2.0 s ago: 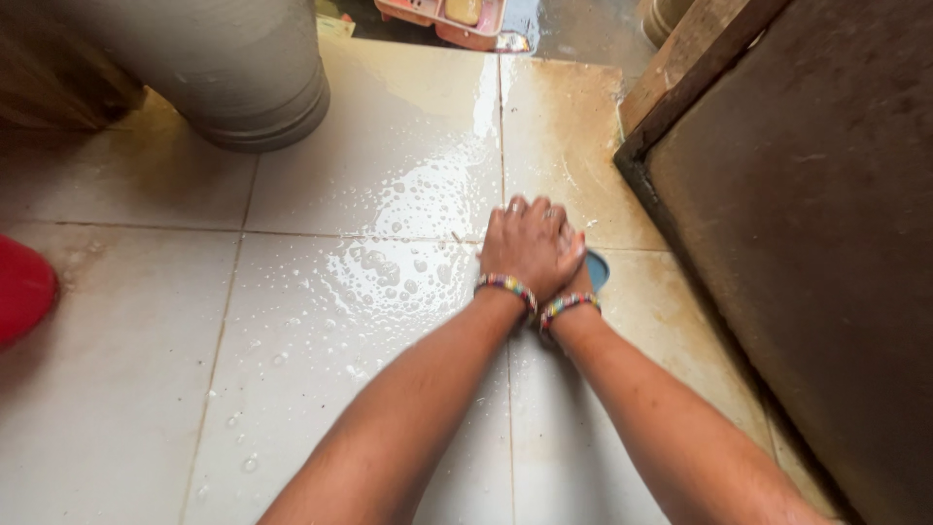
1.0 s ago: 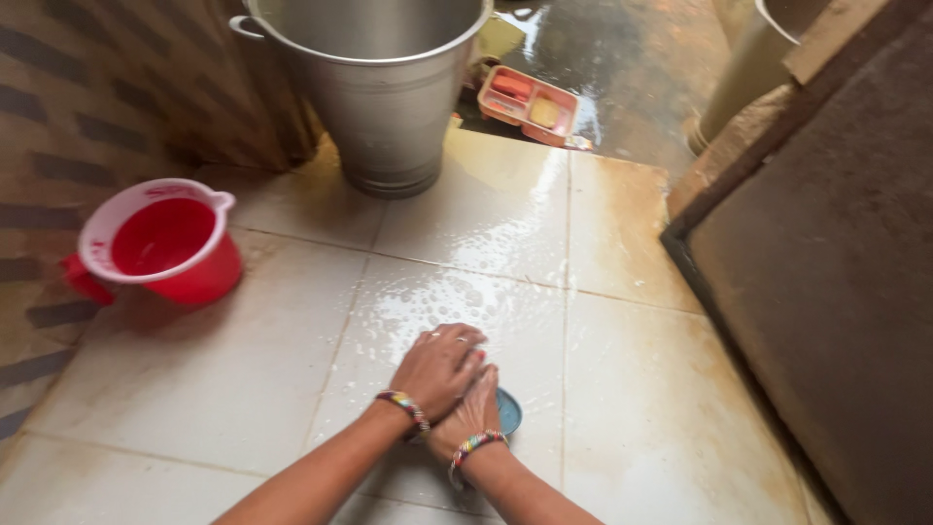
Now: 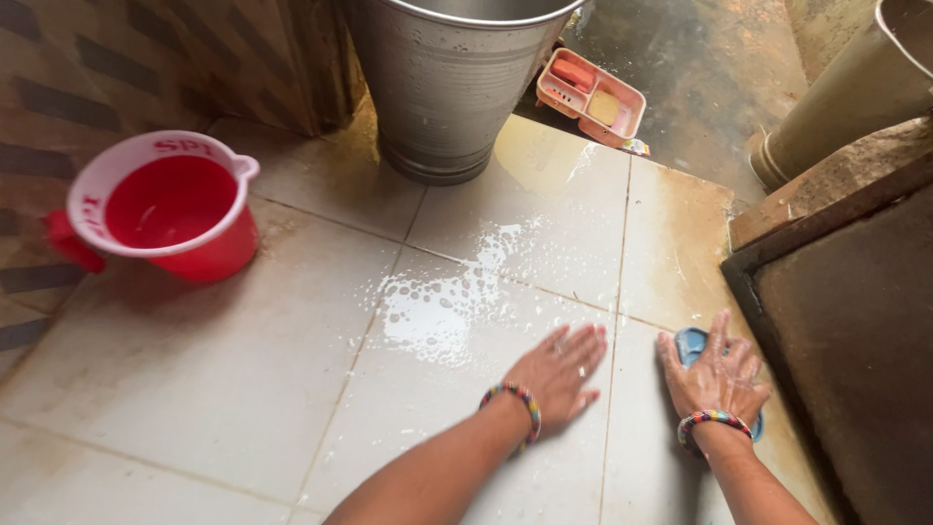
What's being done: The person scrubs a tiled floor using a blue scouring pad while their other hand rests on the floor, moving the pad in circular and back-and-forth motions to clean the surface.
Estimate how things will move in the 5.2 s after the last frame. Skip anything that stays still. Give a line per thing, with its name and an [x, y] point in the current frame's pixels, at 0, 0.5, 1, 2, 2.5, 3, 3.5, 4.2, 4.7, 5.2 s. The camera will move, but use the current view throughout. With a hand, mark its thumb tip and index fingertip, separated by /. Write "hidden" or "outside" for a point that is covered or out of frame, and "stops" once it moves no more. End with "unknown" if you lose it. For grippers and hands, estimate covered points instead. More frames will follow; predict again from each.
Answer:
blue scrub brush: [716, 382] [586, 305] [521, 415] [610, 399] [608, 409] [502, 488] [586, 383] outside outside [408, 518]
left hand: [597, 395]/[602, 341] [459, 274]/[443, 231] [399, 357]/[372, 308] [523, 389]/[516, 333] [527, 379]/[519, 325] [437, 363]/[433, 312] [414, 356]/[406, 308] [407, 364]/[403, 317] [389, 368]/[387, 317] [383, 368]/[381, 317]
right hand: [661, 339]/[726, 312] [543, 286]/[589, 257] [464, 404]/[504, 356] [541, 385]/[584, 367] [539, 390]/[586, 369] [428, 501]/[467, 458] [519, 367]/[564, 345] outside/[346, 474] outside/[452, 497] outside/[368, 482]

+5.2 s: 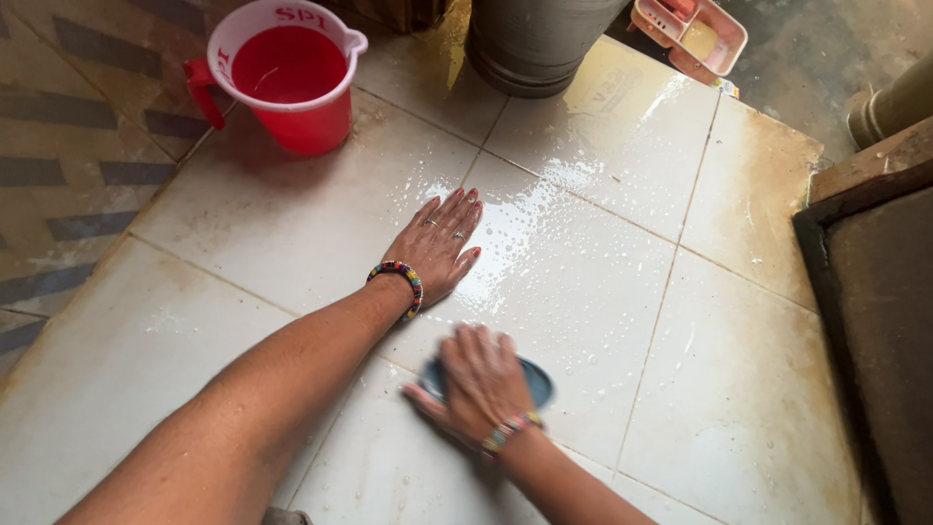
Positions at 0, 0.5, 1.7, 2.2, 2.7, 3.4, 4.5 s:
blue scrub brush: [487, 382] [598, 293] [695, 328] [697, 324] [691, 366] [696, 234] [713, 304]
left hand: [474, 253]/[478, 205] [476, 258]/[476, 203] [623, 325]/[639, 273] [578, 304]/[584, 250] [559, 216]/[555, 162] [531, 188]/[527, 143] [625, 349]/[635, 295]
right hand: [404, 387]/[452, 346] [527, 270]/[576, 242] [635, 287]/[675, 288] [636, 287]/[675, 287] [627, 356]/[654, 319] [643, 207]/[682, 197] [657, 262]/[701, 259]

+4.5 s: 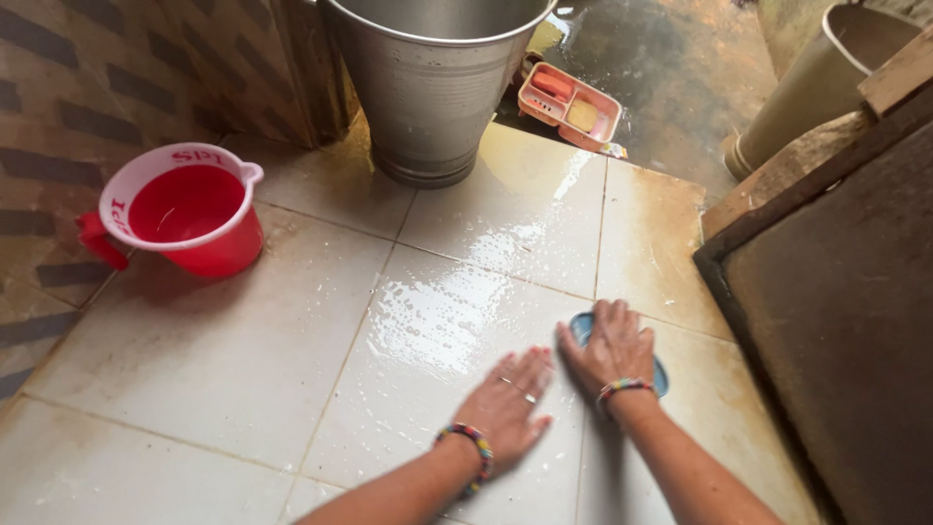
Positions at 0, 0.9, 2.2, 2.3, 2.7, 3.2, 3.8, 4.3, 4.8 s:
blue scrub brush: [618, 354] [584, 361] [631, 380] [617, 345] [627, 292] [608, 363] [560, 392] [494, 413] [447, 264]
left hand: [548, 419]/[547, 363] [488, 322]/[478, 279] [517, 335]/[509, 289] [546, 334]/[543, 291] [572, 297]/[570, 258] [547, 367]/[547, 322] [509, 366]/[518, 348] [552, 412]/[535, 402] [491, 260]/[484, 255]
right hand: [560, 326]/[599, 314] [523, 342]/[559, 321] [568, 357]/[605, 347] [559, 325]/[594, 314] [577, 268]/[613, 259] [552, 333]/[592, 322] [531, 375]/[563, 353] [470, 422]/[469, 370] [431, 284]/[435, 250]

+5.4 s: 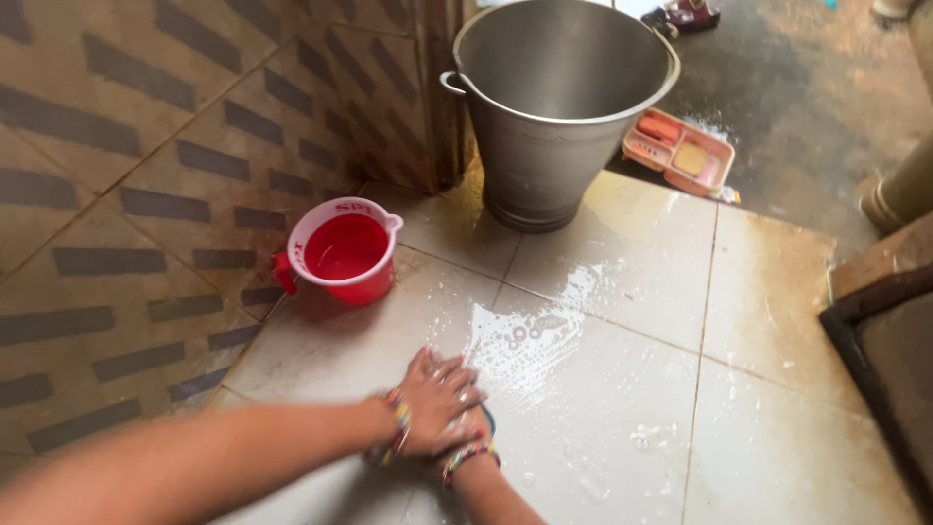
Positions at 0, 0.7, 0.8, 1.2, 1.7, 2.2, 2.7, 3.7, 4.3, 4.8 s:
blue scrub brush: [450, 411] [495, 322] [498, 306] [469, 315] [403, 451] [445, 399] [481, 305] [425, 448] [463, 311] [483, 315]
left hand: [475, 434]/[478, 395] [525, 334]/[522, 309] [526, 314]/[524, 287] [503, 321]/[499, 293] [424, 462]/[421, 427] [468, 413]/[464, 378] [510, 315]/[508, 289] [443, 461]/[439, 426] [492, 314]/[490, 290] [475, 307]/[472, 267]
right hand: [402, 417]/[406, 371] [479, 332]/[486, 305] [485, 318]/[491, 292] [461, 333]/[466, 303] [394, 449]/[400, 402] [450, 390]/[454, 354] [480, 336]/[482, 308] [430, 424]/[440, 387] [454, 334]/[456, 295] [463, 323]/[468, 283]

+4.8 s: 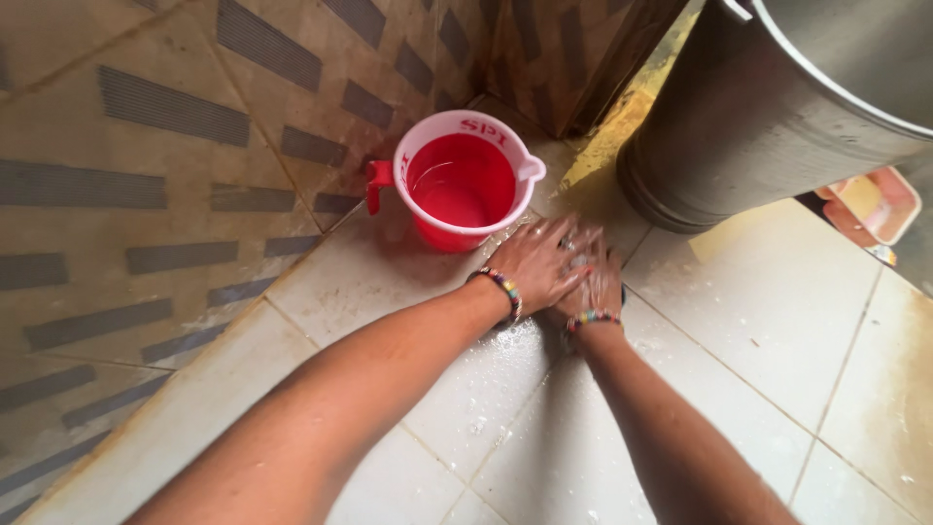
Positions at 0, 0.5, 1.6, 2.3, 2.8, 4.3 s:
blue scrub brush: [577, 277] [529, 442] [609, 368] [598, 432] [570, 411] [611, 339]
left hand: [588, 272]/[595, 224] [503, 347]/[524, 299] [548, 323]/[580, 290] [528, 366]/[554, 345] [552, 378]/[566, 356] [536, 350]/[570, 306]
right hand: [543, 273]/[564, 233] [468, 465]/[500, 407] [552, 359]/[583, 324] [598, 371]/[612, 372] [554, 469]/[572, 361] [568, 342]/[584, 313]

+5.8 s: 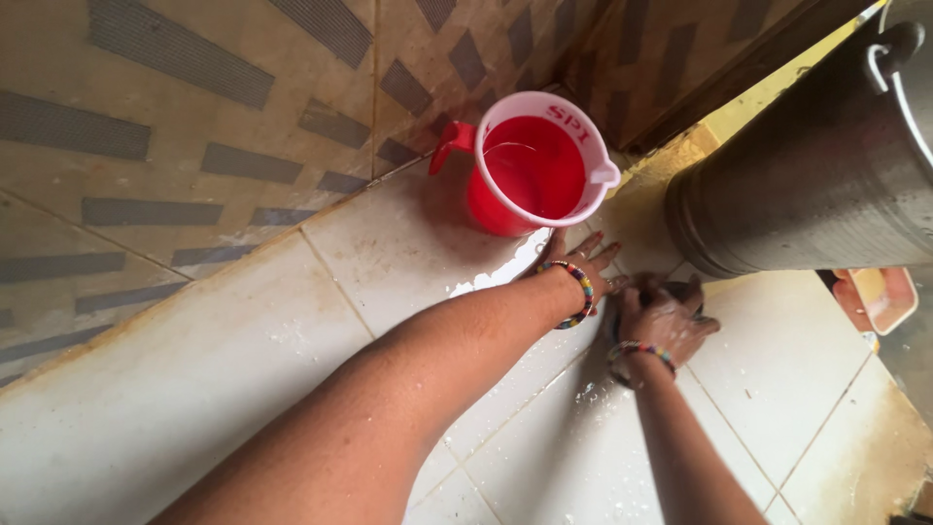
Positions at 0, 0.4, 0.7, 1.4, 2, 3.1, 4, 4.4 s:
blue scrub brush: [656, 315] [583, 346] [528, 390] [667, 278] [557, 337] [670, 292] [595, 331] [730, 363]
left hand: [591, 310]/[629, 281] [559, 310]/[593, 279] [537, 316]/[571, 282] [600, 299]/[628, 259] [535, 280]/[567, 260] [563, 295]/[574, 243] [559, 322]/[582, 284] [575, 305]/[599, 268]
right hand: [628, 290]/[641, 284] [540, 332]/[560, 302] [489, 381]/[504, 346] [641, 253]/[659, 244] [524, 350]/[585, 281] [633, 299]/[694, 243] [568, 344]/[615, 283] [697, 363]/[762, 333]

